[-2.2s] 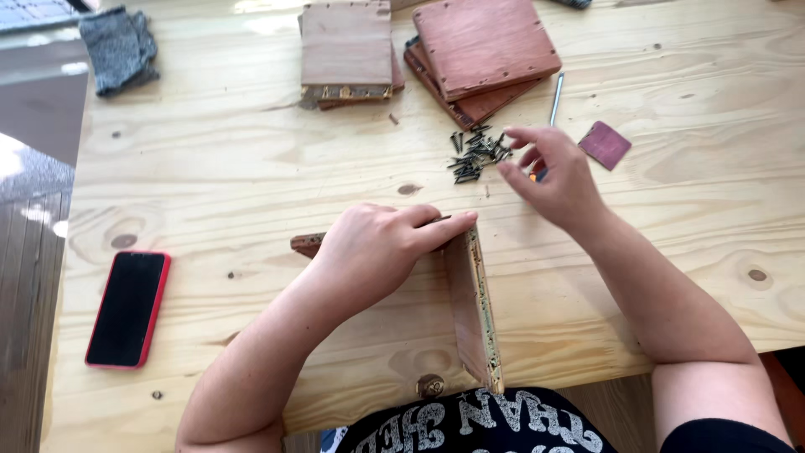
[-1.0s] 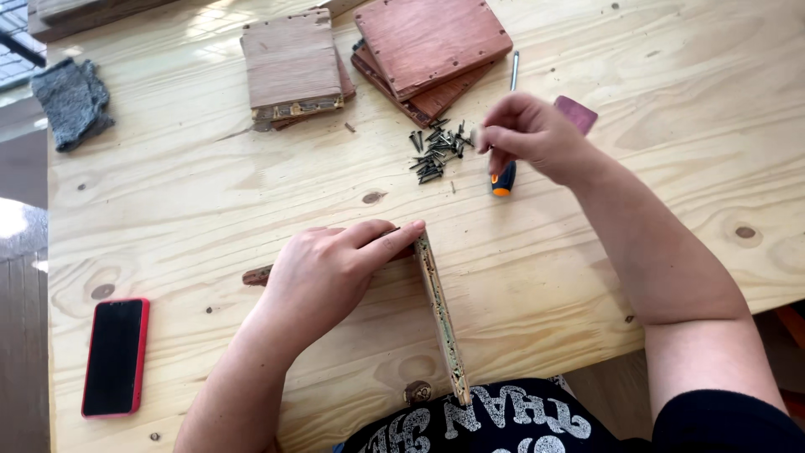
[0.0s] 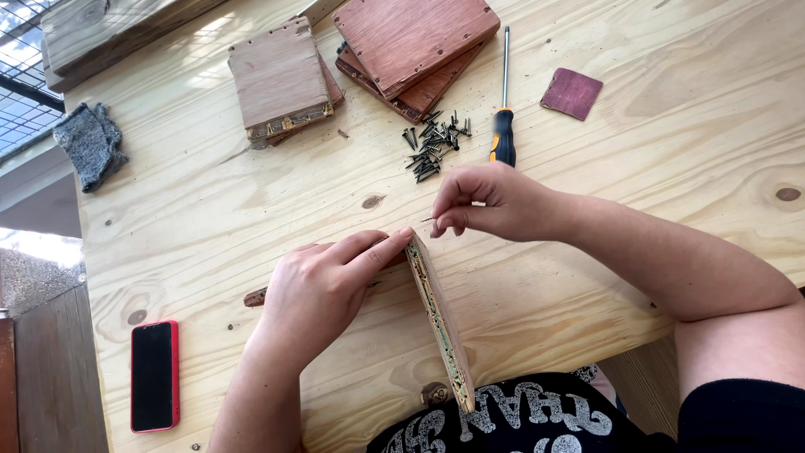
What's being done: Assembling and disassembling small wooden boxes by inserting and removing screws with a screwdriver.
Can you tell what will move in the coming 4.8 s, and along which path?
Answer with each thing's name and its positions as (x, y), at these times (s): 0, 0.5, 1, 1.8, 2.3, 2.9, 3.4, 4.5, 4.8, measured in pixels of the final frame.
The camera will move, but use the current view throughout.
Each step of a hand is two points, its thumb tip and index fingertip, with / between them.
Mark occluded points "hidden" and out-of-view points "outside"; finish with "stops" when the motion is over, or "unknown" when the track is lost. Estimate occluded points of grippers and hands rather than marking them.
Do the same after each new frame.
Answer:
black and orange screwdriver: (504, 108) (504, 108) (504, 108) (504, 108) (510, 97) (588, 160) (574, 167) (573, 175) (575, 177)
small dark screw: (430, 220) (420, 232) stops
right hand: (435, 223)/(432, 217) (423, 236)/(422, 227) (432, 234)/(421, 226) (448, 189)/(435, 185) (520, 150)/(504, 142) (671, 115)/(666, 111) (651, 127)/(645, 122) (689, 128)/(643, 134) (693, 124)/(656, 132)

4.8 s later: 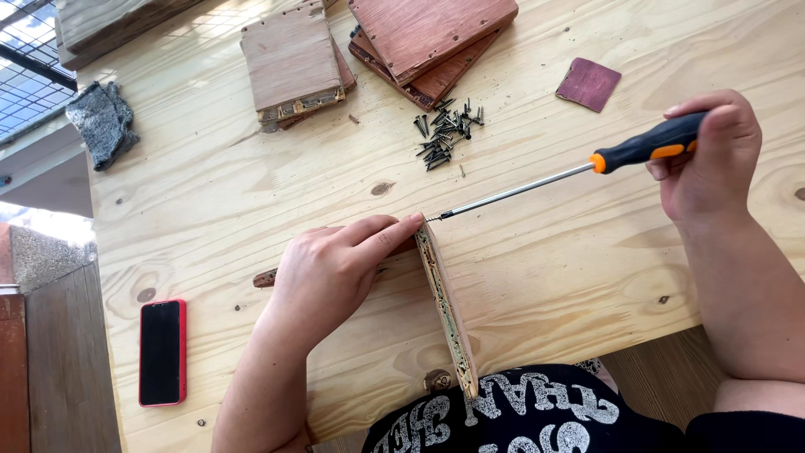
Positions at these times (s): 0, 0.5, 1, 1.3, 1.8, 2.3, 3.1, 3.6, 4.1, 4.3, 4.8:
right hand: (723, 109)/(680, 118) (737, 106)/(690, 102) (715, 120)/(692, 97) (732, 126)/(684, 92) (725, 108)/(711, 79) (730, 112)/(707, 91) (754, 119)/(709, 116) (736, 121)/(708, 127) (758, 132)/(714, 115) (727, 127)/(711, 98) (745, 145)/(722, 98)

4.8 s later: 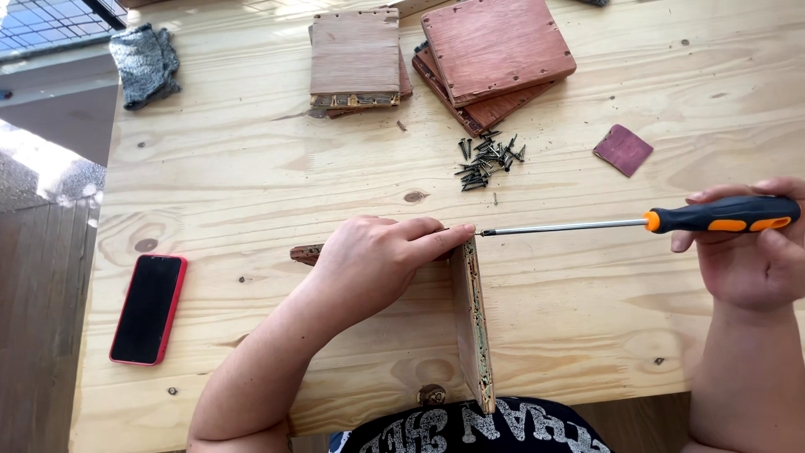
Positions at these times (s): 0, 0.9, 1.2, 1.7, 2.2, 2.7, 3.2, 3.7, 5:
black and orange screwdriver: (646, 221) (635, 220) (634, 219) (631, 220) (629, 227) (624, 220) (630, 217) (622, 228) (612, 224)
small dark screw: (478, 234) (486, 231) (485, 230) (483, 231) (483, 232) (480, 233) (481, 233) (481, 234) (512, 222)
left hand: (408, 246)/(466, 229) (404, 251)/(466, 229) (407, 251)/(467, 230) (407, 250)/(468, 229) (409, 252)/(470, 232) (408, 250)/(465, 230) (407, 252)/(466, 231) (402, 252)/(461, 208) (417, 240)/(463, 212)
right hand: (777, 231)/(763, 186) (763, 213)/(743, 187) (763, 215)/(756, 169) (762, 207)/(724, 192) (775, 220)/(734, 214) (790, 224)/(729, 192) (758, 219)/(747, 179) (757, 223)/(721, 214) (756, 189)/(722, 193)

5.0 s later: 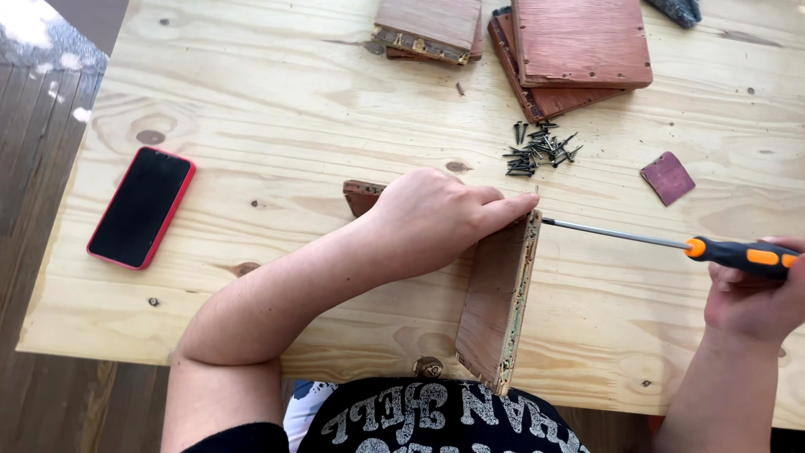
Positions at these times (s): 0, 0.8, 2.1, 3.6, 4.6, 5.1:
black and orange screwdriver: (689, 247) (646, 206) stops
L-shaped pair of wooden panels: (503, 264) (503, 259) (513, 259) (533, 263) (519, 271) (503, 269)
left hand: (470, 211)/(528, 196) (478, 226)/(462, 203) (502, 219)/(544, 207) (518, 216)/(553, 208) (485, 206)/(545, 208) (497, 216)/(545, 208)
right hand: (804, 250)/(763, 245) (657, 218)/(639, 195) (627, 182)/(619, 155) (537, 228)/(522, 218) (517, 239)/(522, 245) (539, 253)/(533, 253)

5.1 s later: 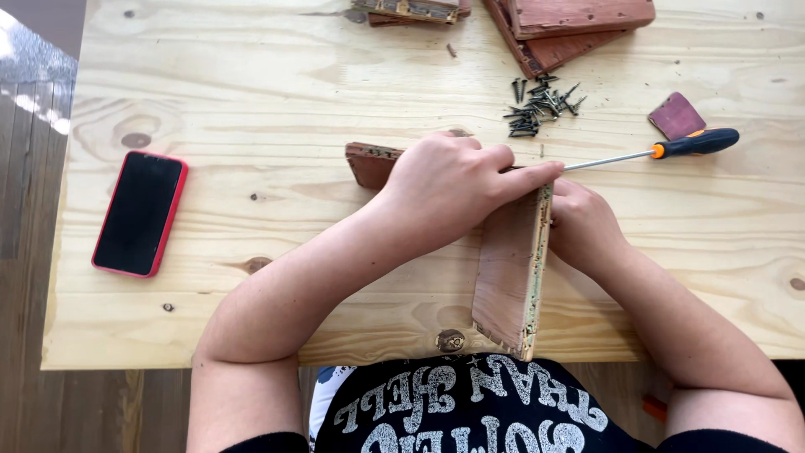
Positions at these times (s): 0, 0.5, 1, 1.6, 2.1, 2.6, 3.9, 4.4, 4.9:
black and orange screwdriver: (654, 152) (654, 152) (654, 152) (654, 152) (654, 152) (654, 152) (644, 156) (681, 201) (627, 240)
L-shaped pair of wooden panels: (516, 235) (513, 236) (515, 235) (524, 233) (526, 233) (526, 232) (534, 230) (529, 230) (527, 229)
left hand: (504, 181)/(554, 166) (510, 181)/(555, 167) (500, 179)/(554, 167) (489, 174)/(556, 167) (489, 176)/(555, 165) (490, 175)/(557, 164) (491, 166)/(555, 164) (484, 169)/(550, 165) (483, 169)/(549, 165)
right hand: (548, 215)/(542, 215) (514, 210)/(503, 206) (509, 196)/(497, 196) (513, 199)/(518, 202) (515, 205)/(519, 189) (518, 202)/(514, 194) (690, 163)/(699, 145) (740, 217)/(755, 203) (690, 256)/(701, 244)

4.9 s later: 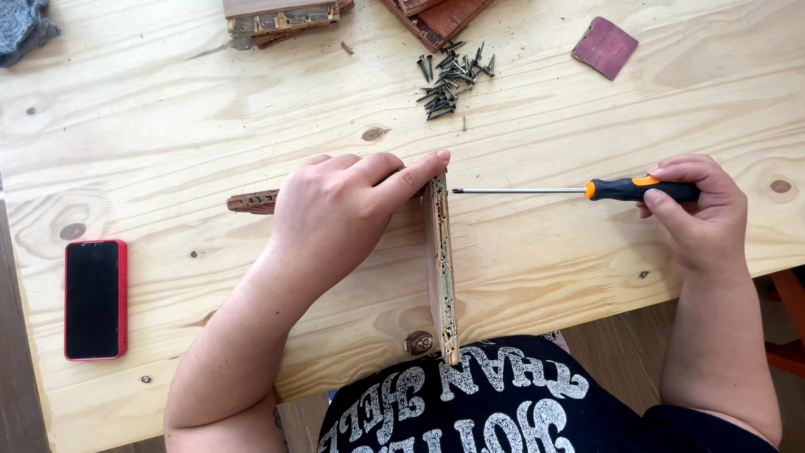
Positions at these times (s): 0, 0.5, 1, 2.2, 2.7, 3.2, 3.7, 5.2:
black and orange screwdriver: (586, 190) (580, 188) (578, 193) (574, 155) (574, 151) (575, 155) (583, 156) (588, 155)
right hand: (648, 194)/(656, 178) (641, 192)/(649, 176) (636, 199)/(645, 184) (642, 126)/(649, 112) (657, 123)/(654, 105) (664, 124)/(658, 118) (664, 128)/(663, 127) (674, 151)/(683, 120)

